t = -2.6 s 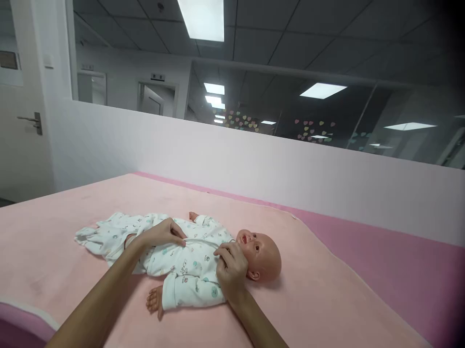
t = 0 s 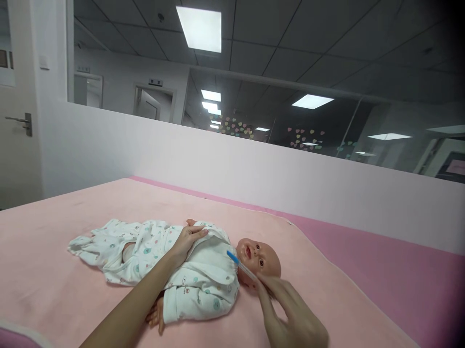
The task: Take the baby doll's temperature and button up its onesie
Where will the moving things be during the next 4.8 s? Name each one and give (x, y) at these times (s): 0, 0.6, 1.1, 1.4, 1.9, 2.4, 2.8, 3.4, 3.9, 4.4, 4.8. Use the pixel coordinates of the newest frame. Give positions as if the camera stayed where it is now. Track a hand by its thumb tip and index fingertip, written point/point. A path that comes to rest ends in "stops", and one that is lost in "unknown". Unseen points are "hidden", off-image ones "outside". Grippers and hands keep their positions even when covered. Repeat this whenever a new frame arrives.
left hand: (208, 231)/(212, 229) (211, 234)/(216, 232) (215, 238)/(216, 239) (212, 240)/(214, 248) (190, 219)/(193, 221) (192, 223)/(194, 219) (189, 225)/(188, 227) (193, 229)/(189, 237) stops

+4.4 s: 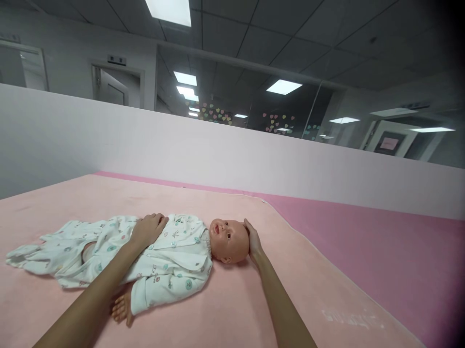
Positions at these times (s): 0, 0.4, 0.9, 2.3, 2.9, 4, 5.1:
left hand: (166, 218)/(164, 223) (166, 218)/(165, 223) (166, 218)/(164, 223) (166, 218)/(164, 223) (169, 219)/(163, 224) (169, 218)/(164, 223) (179, 221)/(180, 209)
right hand: (245, 220)/(236, 226) (245, 218)/(239, 227) (239, 220)/(234, 218) (241, 220)/(237, 215) (240, 220)/(236, 216) (242, 220)/(237, 216) (246, 217)/(241, 219)

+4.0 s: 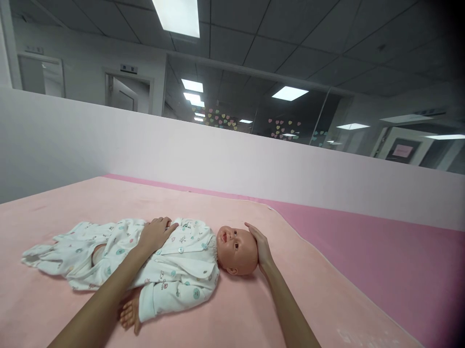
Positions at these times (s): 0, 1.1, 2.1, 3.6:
left hand: (176, 223)/(170, 228) (187, 227)/(187, 214) (195, 228)/(198, 234) (180, 220)/(183, 223)
right hand: (249, 227)/(245, 223) (254, 225)/(248, 226) (187, 233)/(182, 226) (214, 227)/(212, 220)

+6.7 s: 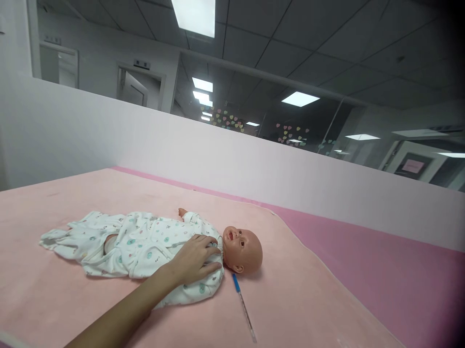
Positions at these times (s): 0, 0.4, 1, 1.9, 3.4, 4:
left hand: (220, 262)/(224, 255) (211, 247)/(218, 249) (210, 236)/(211, 232) (210, 236)/(211, 232) (214, 238)/(217, 236) (208, 241)/(217, 236)

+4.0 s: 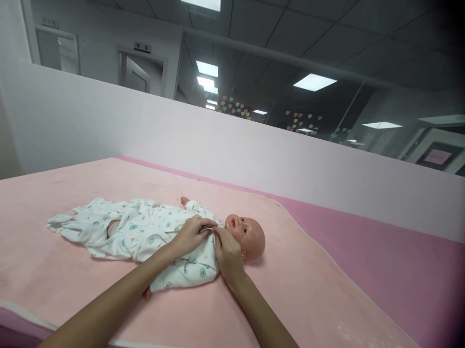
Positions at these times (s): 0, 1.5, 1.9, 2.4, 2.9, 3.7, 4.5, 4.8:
left hand: (210, 229)/(220, 225) (206, 223)/(212, 220) (198, 230)/(201, 233) (194, 228)/(197, 229) (196, 225)/(197, 222) (194, 232)/(201, 218) (192, 226)/(200, 218) (192, 226)/(200, 218)
right hand: (219, 236)/(211, 230) (214, 236)/(210, 230) (217, 238)/(212, 238) (197, 230)/(197, 229) (199, 230)/(198, 231) (200, 229)/(197, 228) (195, 233)/(195, 226) (194, 233)/(195, 227)

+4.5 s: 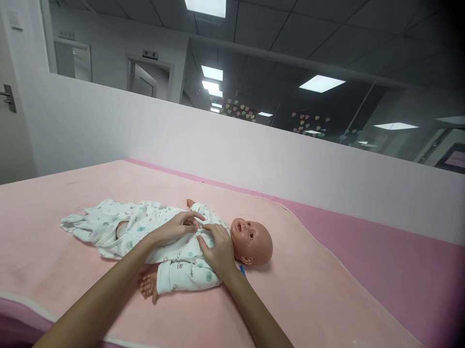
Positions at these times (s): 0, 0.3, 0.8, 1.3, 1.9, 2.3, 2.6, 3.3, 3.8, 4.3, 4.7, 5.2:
left hand: (199, 229)/(206, 221) (198, 229)/(206, 221) (196, 230)/(202, 229) (178, 239)/(186, 234) (178, 228)/(183, 221) (179, 224)/(183, 219) (176, 234)/(186, 217) (180, 224)/(187, 213) (182, 223)/(188, 223) (178, 235)/(189, 218) (178, 234)/(187, 221) (176, 233)/(187, 221)
right hand: (201, 236)/(201, 229) (200, 236)/(201, 230) (202, 234)/(201, 230) (205, 233)/(199, 231) (182, 238)/(184, 237) (183, 231)/(181, 232) (182, 232)/(180, 227) (183, 232)/(180, 224) (182, 232)/(180, 227) (186, 229)/(180, 226) stops

